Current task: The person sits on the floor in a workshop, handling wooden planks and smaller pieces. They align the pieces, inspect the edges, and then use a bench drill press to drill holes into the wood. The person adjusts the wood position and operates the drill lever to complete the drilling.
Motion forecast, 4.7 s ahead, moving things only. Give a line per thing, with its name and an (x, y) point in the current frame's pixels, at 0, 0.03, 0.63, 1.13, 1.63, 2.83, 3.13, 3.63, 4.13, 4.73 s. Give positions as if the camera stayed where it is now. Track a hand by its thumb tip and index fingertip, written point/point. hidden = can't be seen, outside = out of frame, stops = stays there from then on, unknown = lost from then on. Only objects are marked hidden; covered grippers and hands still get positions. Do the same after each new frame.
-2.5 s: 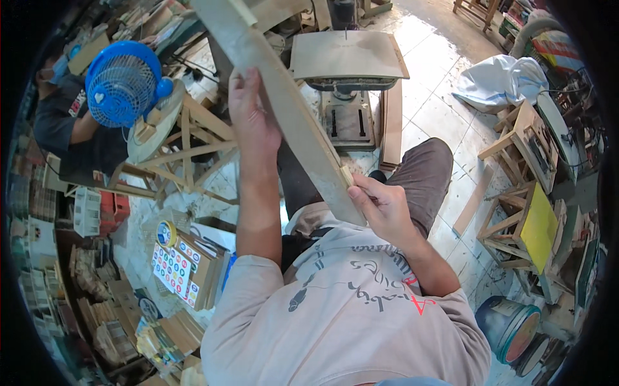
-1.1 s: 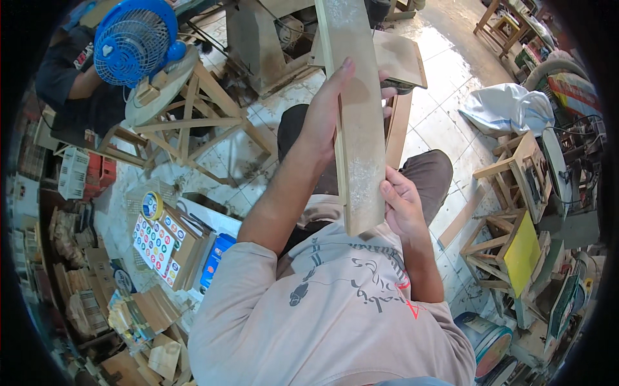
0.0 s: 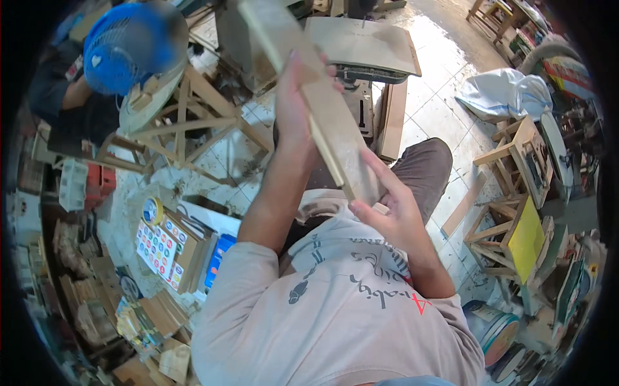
plain wooden plank: (319, 96) (316, 96) (214, 241) (247, 200) (360, 132) (476, 135) (475, 132) (456, 117) (396, 75) (319, 44)
wooden jig board with edge strips: (311, 124) (308, 125) (233, 193) (255, 161) (368, 111) (466, 121) (465, 119) (429, 108) (434, 81) (338, 33)
left hand: (292, 53)/(315, 53) (288, 54)/(312, 51) (215, 294)/(134, 201) (235, 243)/(188, 127) (306, 123)/(329, 105) (418, 143)/(444, 120) (417, 138)/(441, 116) (409, 135)/(425, 107) (373, 26)/(382, 3) outside
right hand: (353, 210)/(369, 153) (353, 213)/(373, 153) (357, 244)/(378, 187) (386, 203)/(415, 166) (428, 172)/(437, 140) (431, 151)/(499, 109) (434, 141)/(499, 107) (430, 122)/(482, 94) (402, 113)/(406, 97) (401, 154)/(401, 134)

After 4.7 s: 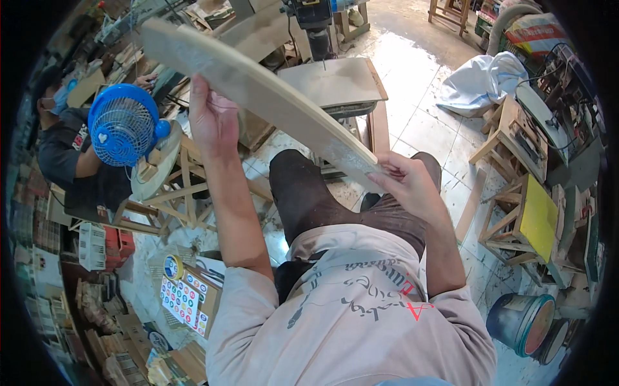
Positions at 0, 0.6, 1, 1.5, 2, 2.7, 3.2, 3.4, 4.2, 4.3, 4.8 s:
plain wooden plank: (276, 108) (311, 125) (313, 139) (297, 151) (326, 127) (337, 145) (339, 163) (342, 163) (273, 136) (263, 140) (271, 152)
wooden jig board with edge strips: (288, 95) (305, 138) (308, 149) (310, 180) (314, 145) (329, 166) (329, 169) (331, 169) (264, 158) (256, 162) (254, 174)
left hand: (193, 82)/(201, 62) (257, 76)/(249, 69) (268, 98)/(255, 89) (254, 115)/(258, 109) (314, 97)/(311, 79) (322, 96)/(325, 93) (299, 127)/(343, 121) (301, 128)/(345, 125) (224, 106)/(261, 92) (215, 104)/(253, 88) (204, 79)/(243, 58)
right hand: (372, 180)/(369, 163) (373, 158)/(362, 169) (362, 164)/(352, 180) (352, 199)/(350, 164) (250, 39)/(255, 10) (273, 47)/(278, 35) (280, 39)/(285, 33) (286, 43)/(289, 37) (323, 221)/(303, 171) (328, 227)/(317, 187) (331, 247)/(330, 214)

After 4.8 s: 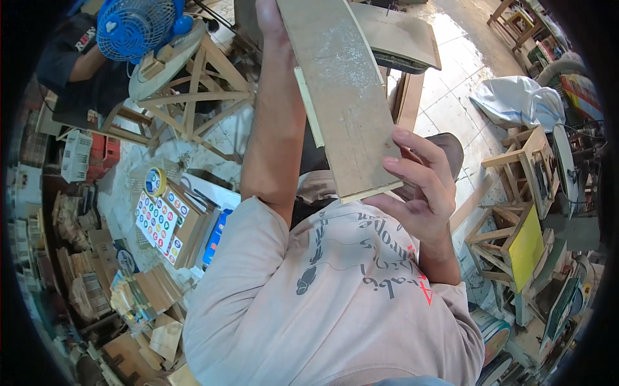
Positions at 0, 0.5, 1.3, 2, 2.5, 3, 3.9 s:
plain wooden plank: (334, 63) (336, 66) (332, 75) (338, 94) (348, 93) (364, 90) (418, 73)
wooden jig board with edge strips: (301, 82) (302, 85) (307, 100) (304, 105) (316, 106) (343, 155) hidden
left hand: outside outside outside outside outside (322, 9)/(391, 35) (255, 60)/(336, 41)
right hand: (364, 199)/(385, 160) (359, 203)/(379, 161) (358, 205)/(393, 169) (387, 201)/(391, 193) (382, 209)/(385, 193) (429, 84)/(435, 67) (519, 108)/(508, 104)

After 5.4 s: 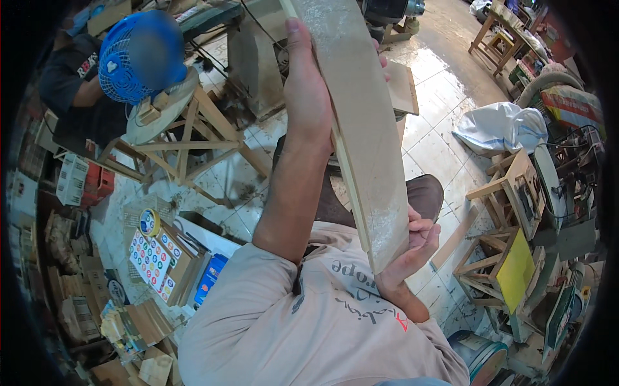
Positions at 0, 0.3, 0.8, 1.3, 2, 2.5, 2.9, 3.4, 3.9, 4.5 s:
plain wooden plank: (363, 121) (359, 103) (364, 227) (362, 242) (360, 236) (362, 242) (362, 246) (353, 238) (354, 228) (348, 207)
wooden jig board with edge strips: (338, 135) (330, 118) (330, 195) (339, 220) (356, 226) (339, 230) (342, 232) (348, 219) (359, 202) (321, 183)
left hand: (285, 22)/(358, 27) (265, 31)/(364, 20) (296, 157)/(317, 177) (309, 191)/(318, 206) (288, 189)/(287, 209) (299, 195)/(295, 218) (300, 196)/(297, 219) (278, 151)/(308, 165) (262, 174)/(312, 145) (279, 176)/(333, 156)
right hand: (440, 228)/(413, 225) (419, 216)/(409, 214) (452, 226)/(450, 231) (455, 226)/(447, 243) (473, 219)/(456, 241) (470, 218)/(457, 240) (467, 223)/(455, 243) (452, 237)/(441, 254) (427, 252)/(421, 261) (360, 258)/(379, 212)

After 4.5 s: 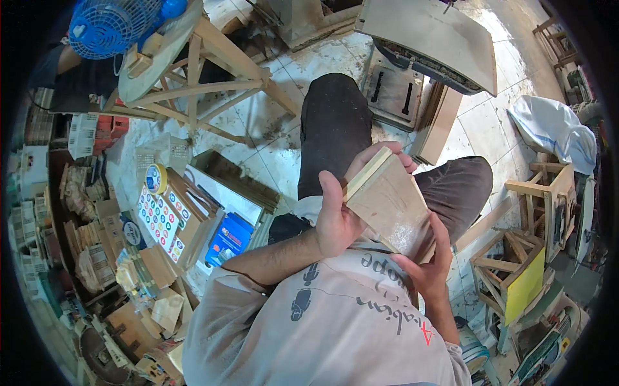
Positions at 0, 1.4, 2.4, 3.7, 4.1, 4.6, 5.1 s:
wooden jig board with edge strips: (368, 170) (378, 153) (366, 182) (373, 179) (366, 188) (365, 189) (364, 181)
left hand: (309, 170)/(393, 142) (360, 182)/(352, 155) (372, 229)/(379, 152) (380, 218)/(379, 154) (371, 234)/(376, 160) (369, 238)/(374, 162) (373, 220)/(372, 154)
right hand: (391, 260)/(428, 215) (398, 252)/(438, 218) (400, 267)/(422, 217) (390, 232)/(400, 185) (384, 240)/(396, 192) (382, 243)/(396, 195) (382, 233)/(393, 187)

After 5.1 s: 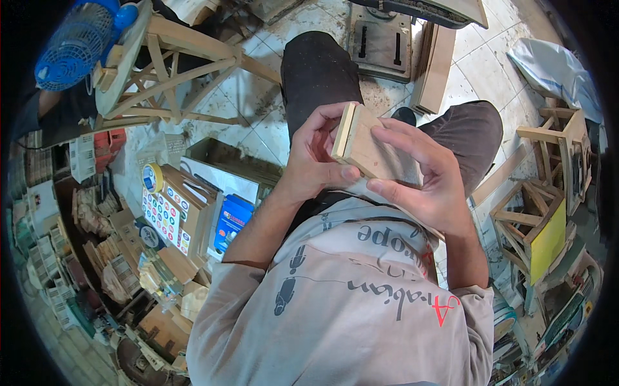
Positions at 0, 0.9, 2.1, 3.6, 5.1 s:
plain wooden plank: (387, 162) (463, 134) (511, 192) (498, 232) (493, 217)
wooden jig board with edge strips: (343, 132) (394, 178) (399, 181) (438, 198) (438, 198)
left hand: (359, 175)/(350, 102) (341, 172)/(339, 104) (329, 94)/(327, 95) (449, 164)/(458, 139) (461, 290)/(491, 280)
right hand: (375, 190)/(378, 133) (455, 150)/(456, 80) (534, 155)/(503, 128) (526, 239)/(485, 181) (487, 256)/(493, 199)

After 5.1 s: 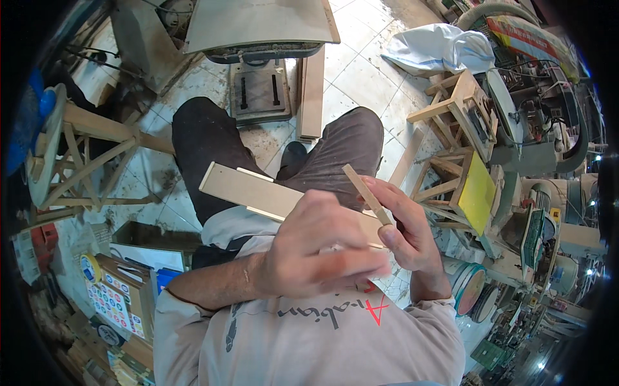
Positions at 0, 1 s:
plain wooden plank: (369, 198) (364, 185)
wooden jig board with edge strips: (276, 198) (290, 212)
left hand: (365, 268)/(380, 246) (247, 160)/(249, 149)
right hand: (381, 231)/(364, 183) (367, 213)/(359, 167)

